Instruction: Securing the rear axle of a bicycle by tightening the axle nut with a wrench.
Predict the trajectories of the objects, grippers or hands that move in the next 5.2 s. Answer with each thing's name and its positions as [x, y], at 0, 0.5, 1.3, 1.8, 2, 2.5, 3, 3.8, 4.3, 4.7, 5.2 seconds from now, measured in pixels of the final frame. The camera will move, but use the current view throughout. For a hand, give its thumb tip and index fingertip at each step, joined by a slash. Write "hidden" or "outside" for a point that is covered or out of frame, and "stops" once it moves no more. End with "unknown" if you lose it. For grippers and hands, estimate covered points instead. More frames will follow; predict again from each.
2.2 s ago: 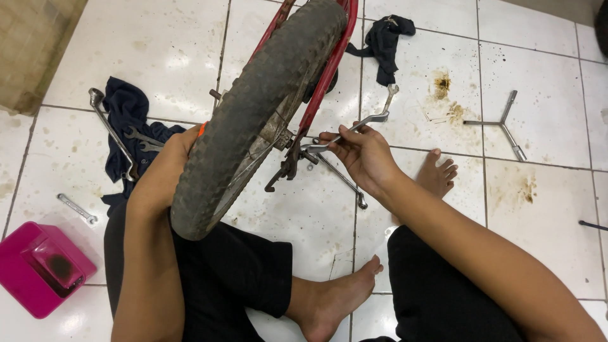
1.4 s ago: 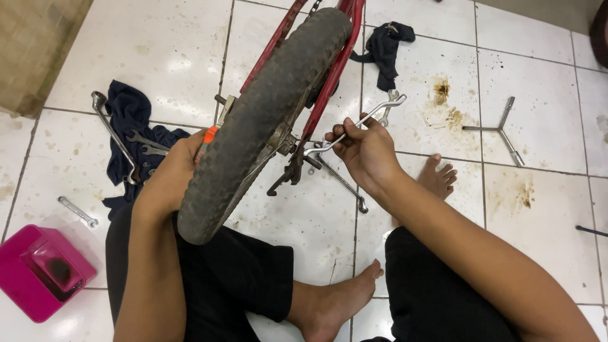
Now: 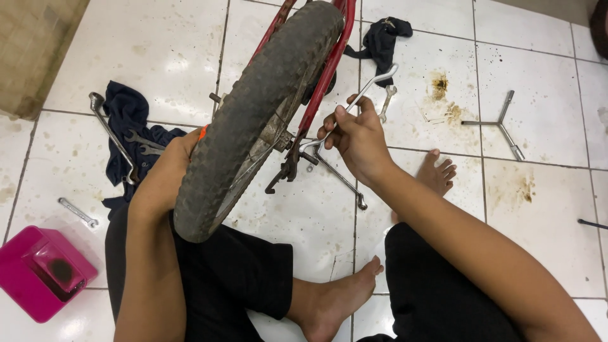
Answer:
silver offset ring wrench: [350, 107] [319, 145] [284, 199] [360, 126] [354, 136] [329, 144] [338, 120] [364, 104] [385, 99] [329, 142] [319, 148]
left hand: [228, 161]/[226, 154] [229, 159]/[229, 145] [227, 149]/[226, 157] [226, 161]/[234, 147] [225, 163]/[234, 147] [223, 160]/[230, 149] [224, 162]/[227, 153] [231, 164]/[231, 162] [223, 165]/[230, 151] [222, 163]/[228, 151] [230, 152]/[220, 168]
right hand: [342, 106]/[349, 101] [312, 136]/[304, 143] [290, 188]/[278, 184] [361, 115]/[368, 108] [358, 118]/[355, 128] [334, 131]/[336, 140] [339, 112]/[345, 109] [348, 114]/[357, 105] [370, 107]/[372, 91] [312, 173]/[317, 164] [309, 165]/[310, 171]

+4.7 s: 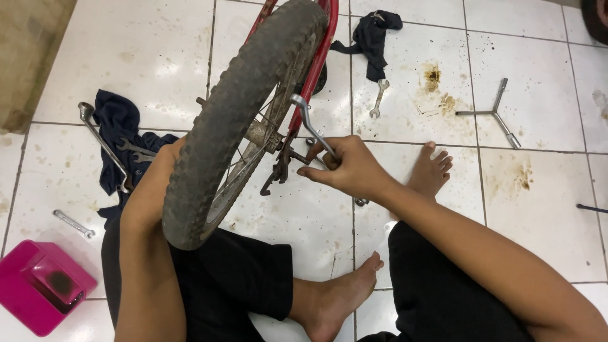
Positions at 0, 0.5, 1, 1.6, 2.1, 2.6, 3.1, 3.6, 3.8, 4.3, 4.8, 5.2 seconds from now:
silver offset ring wrench: [321, 142] [311, 148] [314, 147] [317, 150] [361, 126] [304, 172] [290, 193] [298, 174] [305, 167] [369, 158] [380, 150] [377, 157]
left hand: [213, 167]/[219, 155] [219, 157]/[210, 173] [217, 163]/[218, 161] [218, 158]/[219, 164] [216, 164]/[220, 168] [216, 168]/[221, 164] [219, 166]/[221, 160] [214, 166]/[222, 160] [210, 170]/[220, 160] [214, 167]/[221, 164] [212, 168]/[223, 153] [222, 167]/[227, 163]
right hand: [304, 173]/[310, 164] [302, 165]/[302, 171] [304, 166]/[305, 173] [301, 165]/[303, 172] [343, 129]/[346, 141] [276, 194]/[288, 183] [268, 185]/[263, 203] [272, 192]/[281, 186] [303, 176]/[307, 199] [374, 146]/[360, 158] [389, 136]/[385, 140] [392, 139]/[389, 147]

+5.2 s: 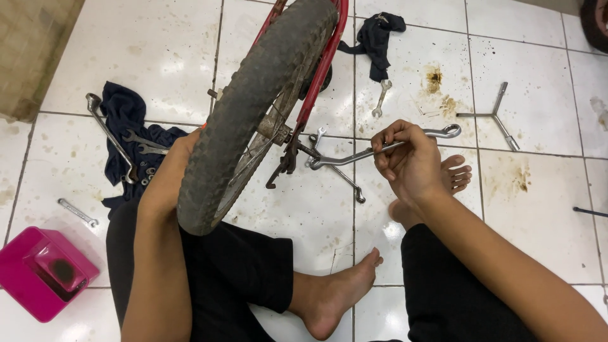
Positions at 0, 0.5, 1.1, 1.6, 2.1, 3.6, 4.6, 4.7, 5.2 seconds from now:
silver offset ring wrench: [382, 149] [368, 128] [348, 109] [358, 96] [357, 91] [353, 122] [340, 96] [342, 93] [355, 96]
left hand: [232, 156]/[235, 153] [230, 153]/[231, 157] [229, 154]/[232, 152] [231, 149]/[232, 152] [231, 150]/[229, 155] [228, 144]/[233, 153] [222, 137]/[228, 157] [225, 139]/[226, 156] [232, 142]/[224, 161]
right hand: [397, 132]/[394, 140] [383, 112]/[375, 121] [357, 90]/[355, 98] [364, 82]/[361, 88] [359, 77]/[357, 83] [365, 106]/[358, 113] [345, 76]/[340, 83] [349, 76]/[343, 82] [346, 99]/[346, 97]

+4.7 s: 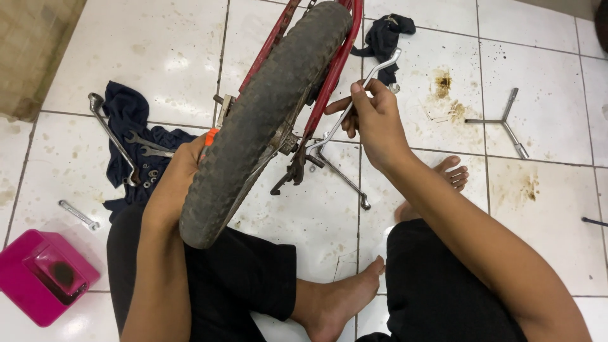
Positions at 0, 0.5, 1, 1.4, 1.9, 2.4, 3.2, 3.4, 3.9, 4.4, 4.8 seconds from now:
silver offset ring wrench: [351, 103] [367, 110] [362, 130] [352, 114] [351, 112] [370, 112] [382, 123] [368, 125] [357, 101] [371, 118] [379, 121]
left hand: [231, 149]/[231, 165] [238, 153]/[229, 171] [236, 151]/[233, 166] [237, 160]/[235, 170] [238, 159]/[237, 166] [237, 160]/[237, 165] [237, 158]/[237, 165] [238, 160]/[237, 165] [230, 162]/[236, 150] [227, 161]/[237, 145] [228, 158]/[227, 178]
right hand: [359, 86]/[353, 91] [357, 113]/[357, 111] [376, 110]/[371, 114] [361, 97]/[355, 101] [361, 94]/[355, 98] [363, 113]/[362, 111] [397, 101]/[391, 104] [382, 105]/[378, 108] [364, 85]/[360, 87] [359, 123]/[362, 120] [387, 107]/[384, 105]

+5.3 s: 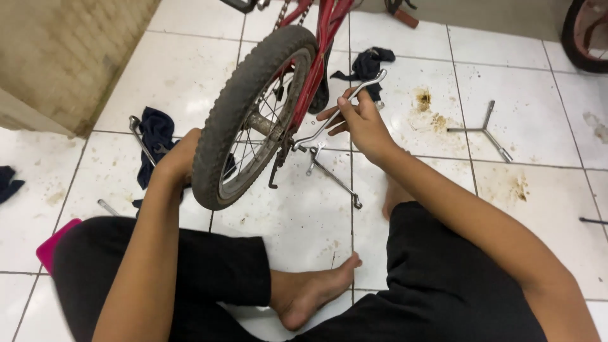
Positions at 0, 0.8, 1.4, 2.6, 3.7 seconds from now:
silver offset ring wrench: [341, 108] [339, 112] [356, 103] [347, 130] [337, 112]
red bicycle with knobby tire: [269, 103] [268, 110] [269, 104] [269, 117] [266, 116]
left hand: [229, 128]/[228, 144] [241, 134]/[236, 145] [235, 145]/[228, 154] [231, 153]/[220, 167] [227, 158]/[215, 168]
right hand: [343, 96]/[345, 98] [332, 108]/[337, 105] [354, 89]/[360, 83] [353, 117]/[357, 116] [324, 119]/[337, 97]

